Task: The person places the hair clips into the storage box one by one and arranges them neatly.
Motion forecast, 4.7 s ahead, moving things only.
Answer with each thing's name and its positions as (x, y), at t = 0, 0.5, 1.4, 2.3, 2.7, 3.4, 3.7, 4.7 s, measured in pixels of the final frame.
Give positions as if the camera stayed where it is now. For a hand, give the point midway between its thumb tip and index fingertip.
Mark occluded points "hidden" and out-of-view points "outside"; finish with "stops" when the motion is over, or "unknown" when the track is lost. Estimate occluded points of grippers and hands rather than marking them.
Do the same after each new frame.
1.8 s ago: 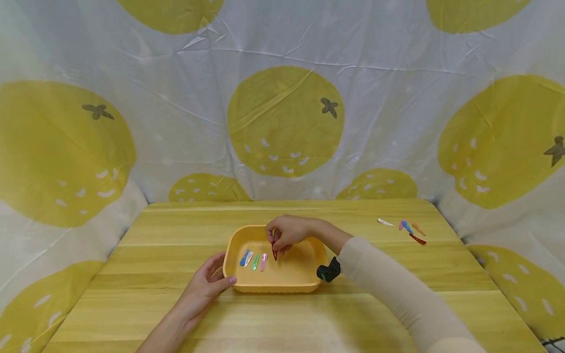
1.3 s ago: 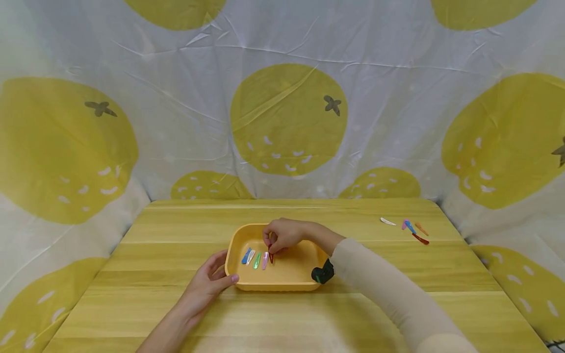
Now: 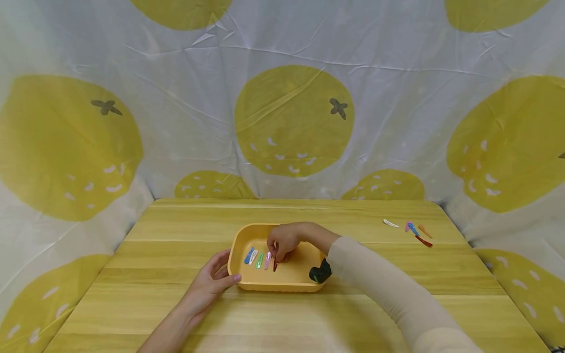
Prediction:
right hand: (273, 260) (270, 258) (281, 245) (300, 234) (311, 232) (336, 229) (349, 226) (378, 224)

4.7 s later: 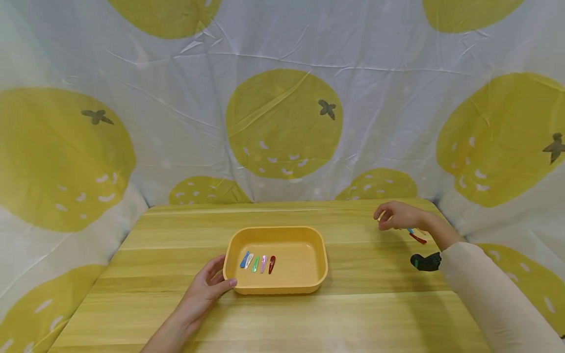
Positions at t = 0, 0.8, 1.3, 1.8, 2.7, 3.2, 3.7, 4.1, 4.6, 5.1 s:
dark red hair clip: (418, 238) (418, 238) (414, 237) (415, 237) (402, 221) (387, 220) (372, 221) (359, 220) (341, 221) (324, 221)
right hand: (372, 224) (413, 235) (414, 240) (413, 240) (394, 223) (379, 222) (363, 220) (352, 220) (335, 223) (317, 222)

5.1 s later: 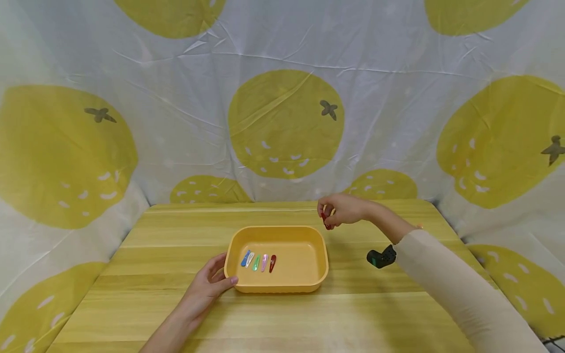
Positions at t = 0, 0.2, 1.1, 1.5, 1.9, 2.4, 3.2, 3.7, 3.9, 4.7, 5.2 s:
dark red hair clip: (325, 221) (316, 223) (283, 240) (278, 251) (280, 261) stops
right hand: (318, 222) (310, 223) (277, 242) (272, 252) (273, 260) (276, 262) (273, 262) (275, 258) (277, 254) (291, 238) (306, 231)

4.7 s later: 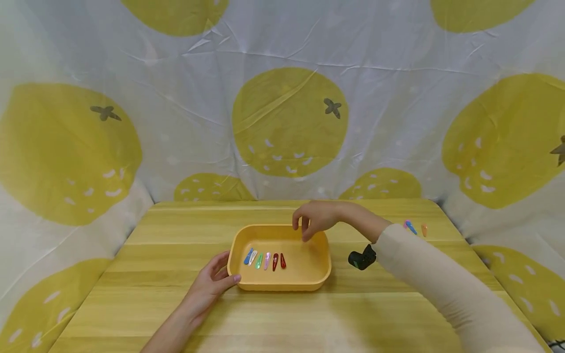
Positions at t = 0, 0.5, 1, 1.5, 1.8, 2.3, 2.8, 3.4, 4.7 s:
right hand: (293, 236) (309, 229) (326, 224) (347, 215) (360, 211) (384, 208) (414, 218) (423, 229) (421, 226)

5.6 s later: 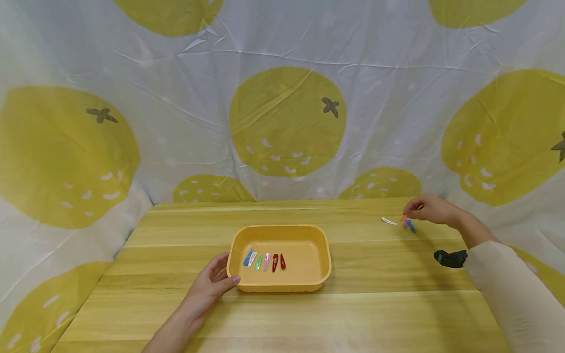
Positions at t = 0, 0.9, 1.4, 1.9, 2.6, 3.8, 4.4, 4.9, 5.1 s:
orange hair clip: (405, 216) (385, 217) (371, 219) (348, 219) (320, 224) (290, 260) stops
right hand: (399, 216) (379, 217) (366, 218) (343, 218) (315, 223) (281, 257) stops

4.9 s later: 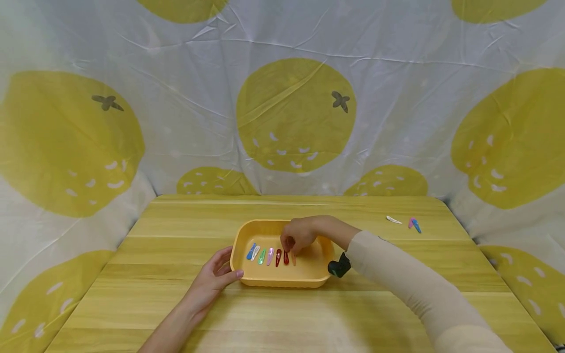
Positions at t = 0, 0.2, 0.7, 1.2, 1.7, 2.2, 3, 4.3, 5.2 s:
right hand: (285, 256) (285, 256) (290, 246) (301, 237) (318, 227) (340, 217) (377, 207) (414, 223) (414, 226)

